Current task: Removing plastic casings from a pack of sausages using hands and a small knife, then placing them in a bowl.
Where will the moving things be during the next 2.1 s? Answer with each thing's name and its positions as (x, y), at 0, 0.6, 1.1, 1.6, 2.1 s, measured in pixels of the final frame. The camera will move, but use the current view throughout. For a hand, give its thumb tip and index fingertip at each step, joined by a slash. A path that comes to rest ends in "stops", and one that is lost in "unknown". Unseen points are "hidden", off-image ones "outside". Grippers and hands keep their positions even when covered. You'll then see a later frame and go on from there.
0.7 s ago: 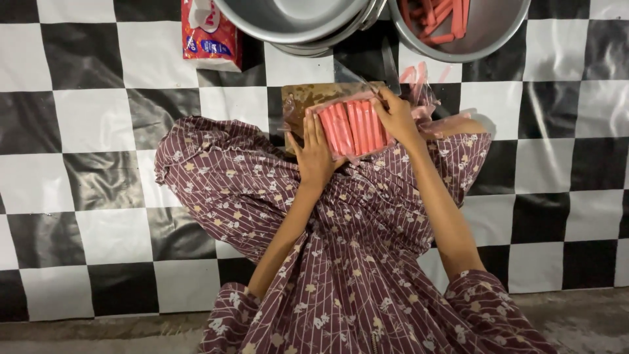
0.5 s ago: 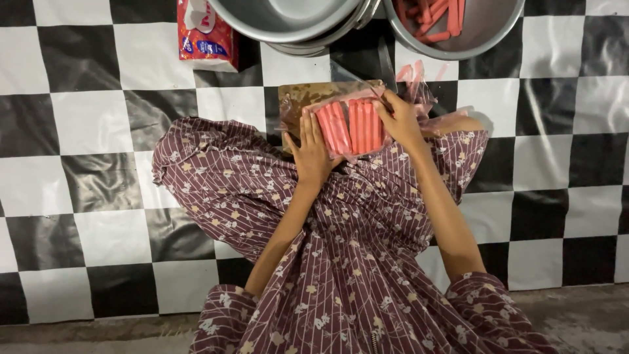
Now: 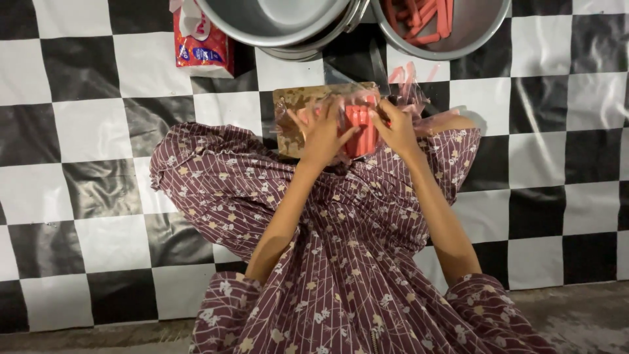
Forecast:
small knife: (379, 110) (392, 101) (419, 86) (394, 129) (381, 153)
single pink sausage: hidden hidden (390, 110) (361, 128) (354, 134)
left hand: (360, 128)/(342, 95) (355, 130)/(343, 114) (354, 113)/(334, 97) (363, 134)/(369, 117) (358, 138)/(364, 125)
right hand: (367, 111)/(375, 115) (380, 117)/(382, 107) (395, 96)/(396, 89) (400, 131)/(395, 92) (394, 167)/(381, 137)

